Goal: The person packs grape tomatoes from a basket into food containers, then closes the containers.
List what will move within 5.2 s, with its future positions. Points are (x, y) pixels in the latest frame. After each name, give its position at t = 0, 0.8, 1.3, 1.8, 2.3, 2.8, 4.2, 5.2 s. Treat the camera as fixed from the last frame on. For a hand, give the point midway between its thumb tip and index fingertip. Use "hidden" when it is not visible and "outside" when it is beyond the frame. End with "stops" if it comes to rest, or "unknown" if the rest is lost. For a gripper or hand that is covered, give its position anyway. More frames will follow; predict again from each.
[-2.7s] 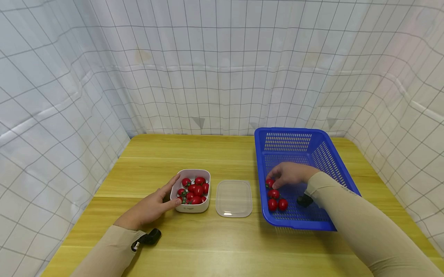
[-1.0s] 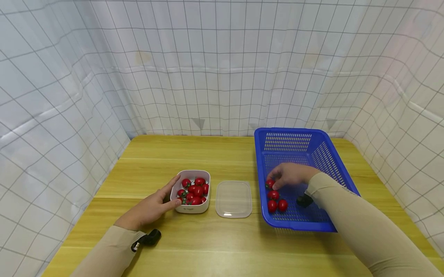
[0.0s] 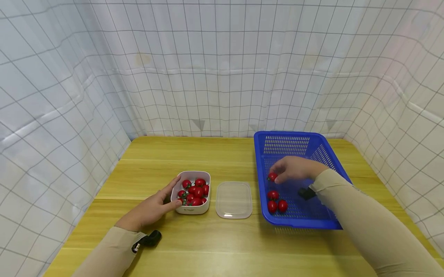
red grape tomato with green stem: (273, 177) (252, 153) (213, 158) (194, 163) (182, 185) stops
red grape tomato: (282, 206) (282, 206) (282, 206) (282, 206) (282, 206) (282, 206) (282, 204) (266, 158)
right hand: (265, 179) (243, 158) (206, 163) (187, 167) (196, 160) (253, 168) (278, 205) (259, 163)

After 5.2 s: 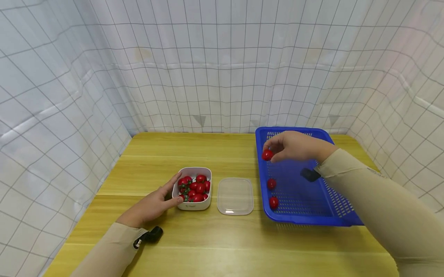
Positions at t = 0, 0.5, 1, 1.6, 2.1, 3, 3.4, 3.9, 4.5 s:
red grape tomato: (268, 155) (236, 153) (214, 159) (197, 164) (191, 188) stops
right hand: (260, 160) (230, 158) (209, 163) (191, 168) (184, 169) (243, 163) (270, 186) (270, 202) (270, 206)

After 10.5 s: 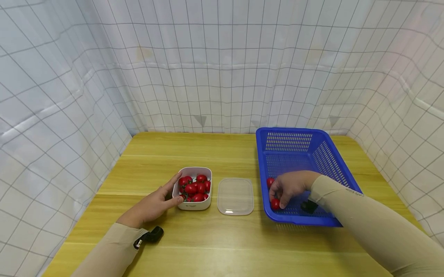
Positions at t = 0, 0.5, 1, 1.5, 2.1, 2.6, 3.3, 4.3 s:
red grape tomato: (275, 204) (279, 194) (276, 162) (237, 152) (197, 162) (190, 169) (201, 186) (201, 186)
right hand: (271, 205) (273, 195) (267, 166) (230, 155) (190, 166) (183, 167) (244, 153) (264, 184)

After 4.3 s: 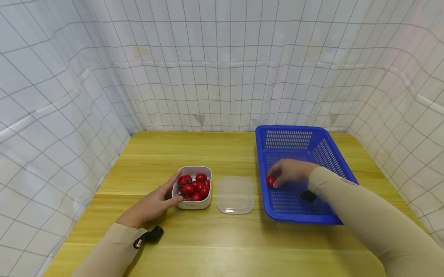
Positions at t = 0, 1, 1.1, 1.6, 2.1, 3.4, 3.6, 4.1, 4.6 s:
red grape tomato: (271, 181) (271, 182) (271, 182) (271, 181) (272, 154) (194, 161) (179, 190) stops
right hand: (264, 183) (263, 185) (264, 185) (264, 183) (263, 159) (191, 163) (193, 164) (193, 161) (208, 164)

